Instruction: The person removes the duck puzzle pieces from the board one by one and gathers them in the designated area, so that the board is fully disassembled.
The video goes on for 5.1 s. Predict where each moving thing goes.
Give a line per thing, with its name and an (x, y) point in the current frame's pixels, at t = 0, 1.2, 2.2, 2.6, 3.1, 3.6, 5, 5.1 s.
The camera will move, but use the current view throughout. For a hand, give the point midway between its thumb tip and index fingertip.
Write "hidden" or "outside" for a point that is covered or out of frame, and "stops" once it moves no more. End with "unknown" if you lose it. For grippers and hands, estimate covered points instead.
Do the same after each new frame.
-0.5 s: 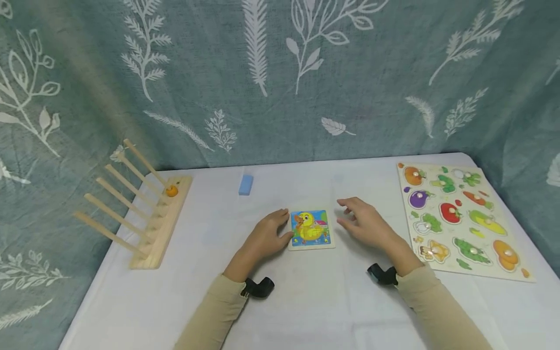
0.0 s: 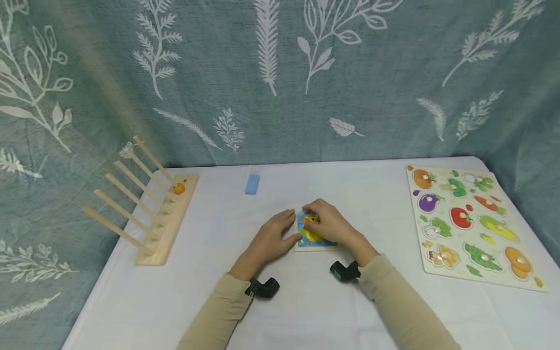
blue corner puzzle piece with orange beak: (303, 218) (304, 216) (348, 194) stops
right hand: (292, 214) (293, 214) (335, 191) (336, 190) (330, 188) (302, 207) (297, 220) (297, 220)

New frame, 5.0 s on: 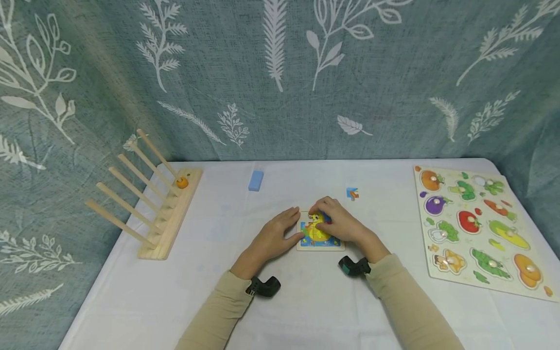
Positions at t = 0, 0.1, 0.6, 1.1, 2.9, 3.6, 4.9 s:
duck head puzzle piece: (317, 219) (317, 219) (313, 220) (315, 221) (373, 193) stops
right hand: (300, 219) (300, 219) (300, 217) (302, 219) (360, 190) (357, 189) (314, 216)

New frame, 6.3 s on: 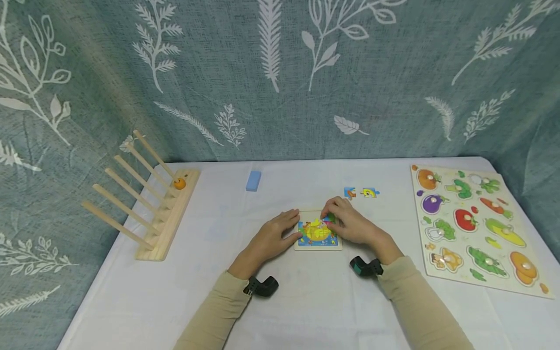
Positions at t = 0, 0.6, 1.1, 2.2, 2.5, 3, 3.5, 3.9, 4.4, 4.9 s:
blue and green corner puzzle piece: (329, 218) (328, 216) (327, 215) (355, 198) (381, 191) (388, 192) stops
right hand: (311, 221) (312, 215) (313, 213) (343, 196) (367, 188) (373, 188) (372, 188) (355, 194) (303, 215) (290, 225)

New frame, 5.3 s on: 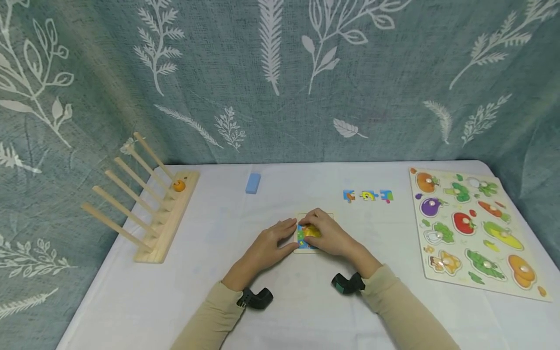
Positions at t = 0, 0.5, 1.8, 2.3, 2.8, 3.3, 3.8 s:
duck chest puzzle piece, blue and yellow: (303, 231) (305, 231) (346, 211) (351, 211) stops
right hand: (290, 229) (291, 228) (332, 208) (338, 209) (339, 208) (338, 206) (319, 217)

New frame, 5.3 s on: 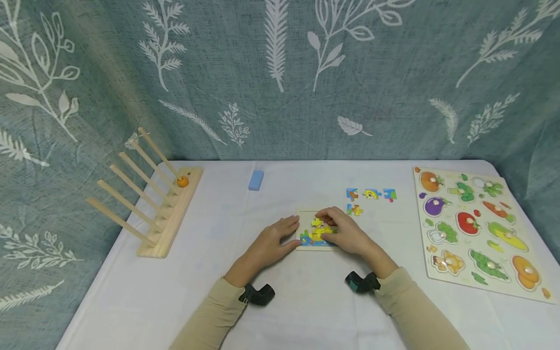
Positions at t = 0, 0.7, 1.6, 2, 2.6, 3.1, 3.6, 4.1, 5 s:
yellow duck body puzzle piece: (318, 227) (319, 224) (373, 207) stops
right hand: (306, 223) (307, 219) (361, 203) (362, 204) (362, 203) (356, 204) (335, 213) (315, 221) (314, 226)

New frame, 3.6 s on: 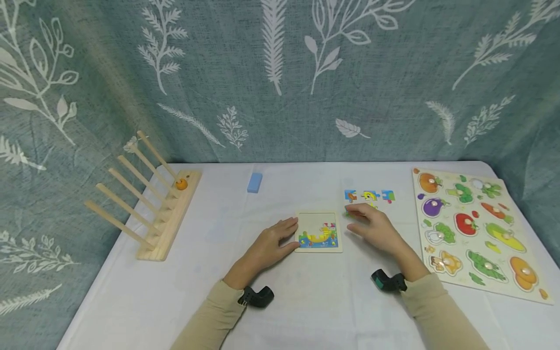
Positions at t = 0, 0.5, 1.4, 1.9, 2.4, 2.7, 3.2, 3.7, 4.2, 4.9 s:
duck tail puzzle piece, yellow and pink: (330, 229) (330, 229) (329, 230) (330, 229) (352, 215) (376, 210) (389, 212) stops
right hand: (334, 215) (314, 223) (313, 229) (315, 225) (338, 211) (360, 206) (374, 209) (376, 209) (376, 204) (314, 222)

